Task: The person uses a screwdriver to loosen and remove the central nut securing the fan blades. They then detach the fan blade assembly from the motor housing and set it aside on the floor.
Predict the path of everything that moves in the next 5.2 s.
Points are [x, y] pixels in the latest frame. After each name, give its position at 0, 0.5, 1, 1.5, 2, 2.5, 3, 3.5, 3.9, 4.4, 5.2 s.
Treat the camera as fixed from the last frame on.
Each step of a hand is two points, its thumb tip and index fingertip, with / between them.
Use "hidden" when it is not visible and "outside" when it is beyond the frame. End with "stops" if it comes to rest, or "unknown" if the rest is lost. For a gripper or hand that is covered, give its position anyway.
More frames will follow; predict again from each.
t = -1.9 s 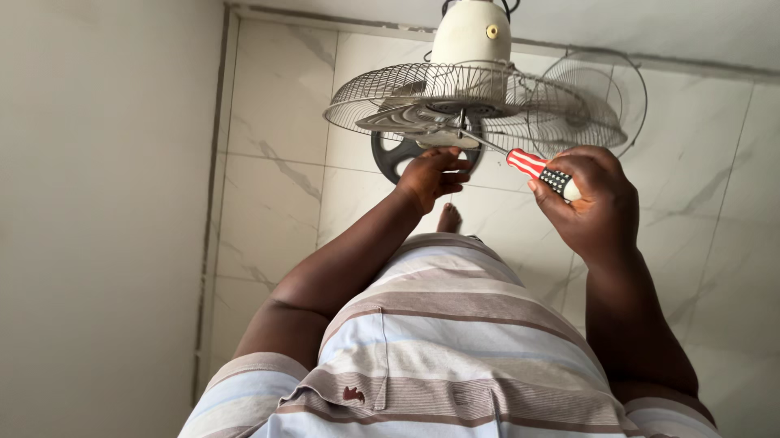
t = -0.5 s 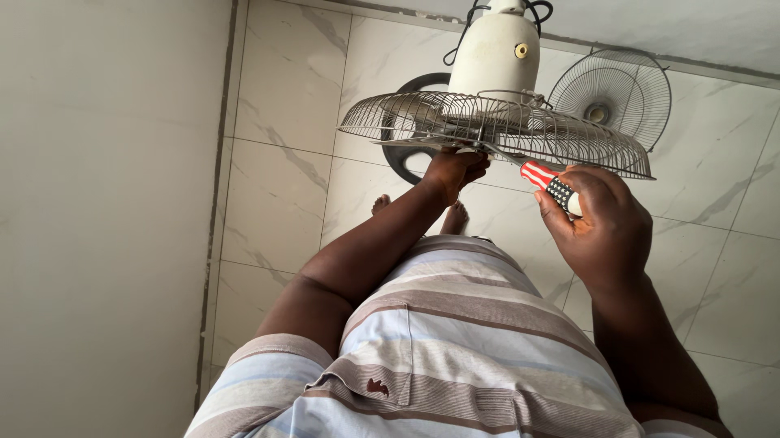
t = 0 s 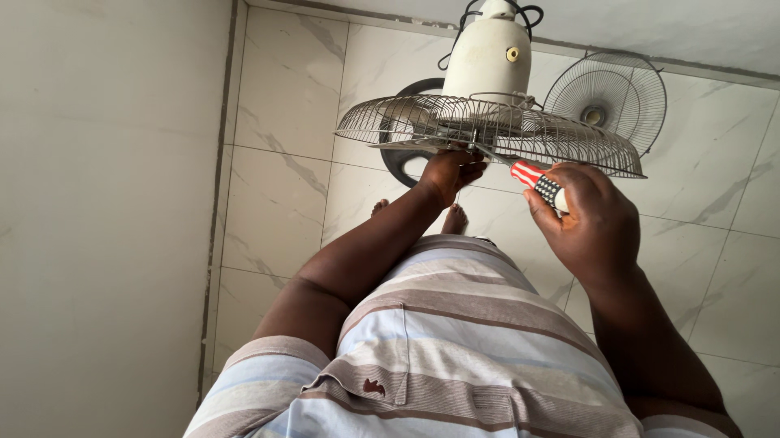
screwdriver with stars-and-stripes handle: [525, 174] [521, 181] [524, 178] [527, 182] [523, 186] [530, 181] [522, 176] [524, 178] [520, 188] [518, 189] [522, 179]
left hand: [469, 154]/[471, 148] [471, 144]/[469, 146] [476, 152]/[469, 140] [476, 151]/[475, 143] [469, 143]/[476, 145] [476, 146]/[477, 140] [476, 138]/[473, 139] stops
right hand: [528, 192]/[555, 175] [522, 214]/[537, 185] [531, 204]/[551, 173] [536, 205]/[555, 177] [527, 210]/[555, 176] [530, 210]/[553, 176] [530, 200]/[561, 171] [539, 201]/[564, 168] [532, 219]/[534, 184] [514, 214]/[527, 164] [542, 207]/[540, 192]

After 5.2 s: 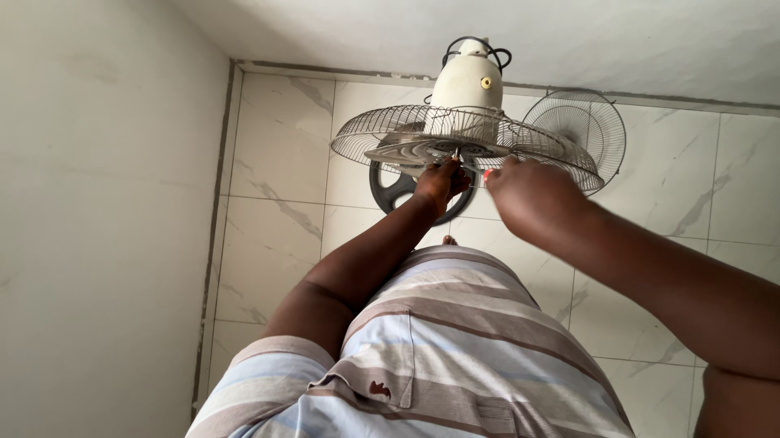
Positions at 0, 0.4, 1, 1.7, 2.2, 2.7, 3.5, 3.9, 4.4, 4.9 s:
screwdriver with stars-and-stripes handle: [487, 175] [492, 177] [514, 189] [474, 180] [475, 184] [483, 175] [480, 186] [483, 181] [464, 175] [464, 185]
right hand: [508, 197]/[505, 185] [503, 194]/[519, 189] [524, 212]/[532, 188] [493, 209]/[477, 192] [498, 219]/[482, 209] [481, 190]/[492, 161] [487, 216]/[489, 205] [502, 207]/[497, 193] [480, 206]/[476, 200] [465, 226]/[459, 207]

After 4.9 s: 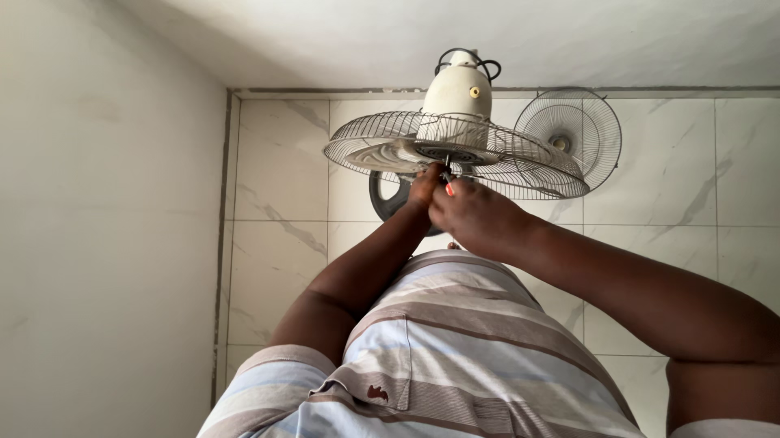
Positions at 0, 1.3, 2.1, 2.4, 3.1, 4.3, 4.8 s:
screwdriver with stars-and-stripes handle: [450, 189] [457, 183] [456, 181] [465, 185] stops
right hand: [454, 228]/[447, 211] [473, 208]/[472, 196] [453, 199]/[461, 173] [464, 207]/[486, 194] [469, 210]/[461, 199] [470, 198]/[481, 190] [478, 206]/[472, 195]

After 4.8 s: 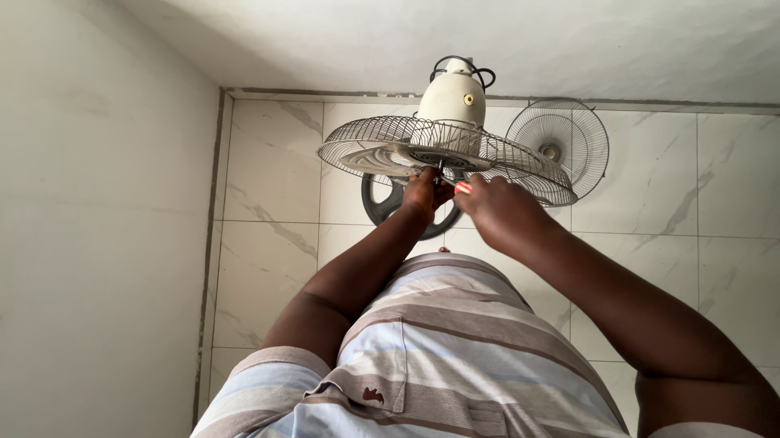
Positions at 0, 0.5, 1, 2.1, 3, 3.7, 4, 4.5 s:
right hand: [474, 209]/[468, 198] [465, 211]/[452, 186] [465, 224]/[457, 189] [478, 200]/[494, 200] [482, 201]/[504, 200] [467, 198]/[471, 187] [437, 203]/[455, 180] [474, 212]/[471, 204]

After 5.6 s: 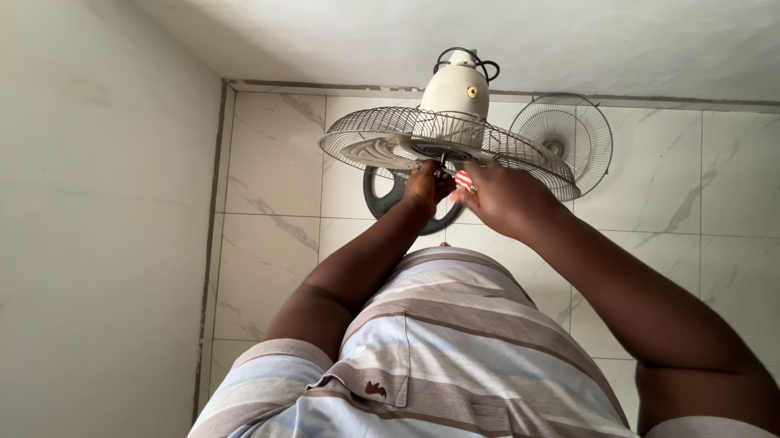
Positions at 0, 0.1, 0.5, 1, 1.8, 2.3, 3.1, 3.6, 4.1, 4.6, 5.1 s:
screwdriver with stars-and-stripes handle: [463, 179] [463, 178] [468, 179] [485, 184] [480, 182] [473, 181] [480, 186] [480, 181] [478, 187] [485, 179] [482, 181]
right hand: [462, 200]/[478, 179] [472, 195]/[485, 188] [472, 196]/[491, 181] [501, 206]/[497, 181] [492, 206]/[493, 180] [478, 209]/[481, 180] [495, 220]/[493, 195] [489, 198]/[497, 183] [505, 223]/[488, 211] [494, 195]/[517, 174] [491, 196]/[502, 182]

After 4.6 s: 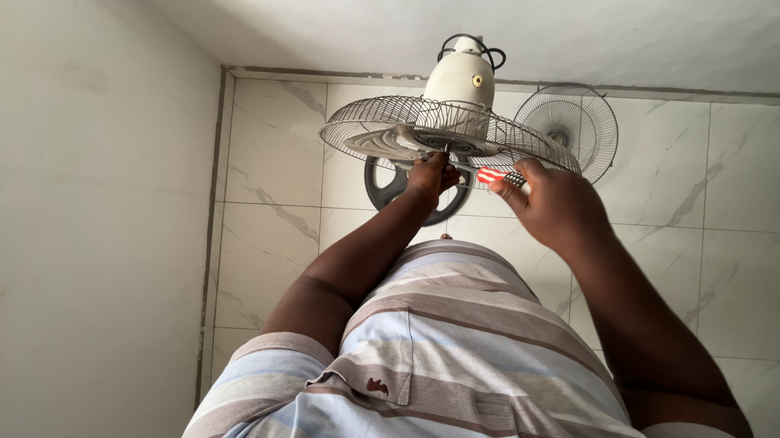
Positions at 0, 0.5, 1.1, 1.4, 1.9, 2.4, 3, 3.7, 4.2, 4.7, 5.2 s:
right hand: [498, 191]/[522, 170] [495, 192]/[506, 178] [509, 214]/[494, 202] [496, 201]/[506, 169] [491, 208]/[501, 177] [508, 208]/[496, 186] [493, 199]/[502, 171] [508, 223]/[498, 197] [494, 213]/[488, 188] [499, 206]/[497, 193] [497, 200]/[497, 186]

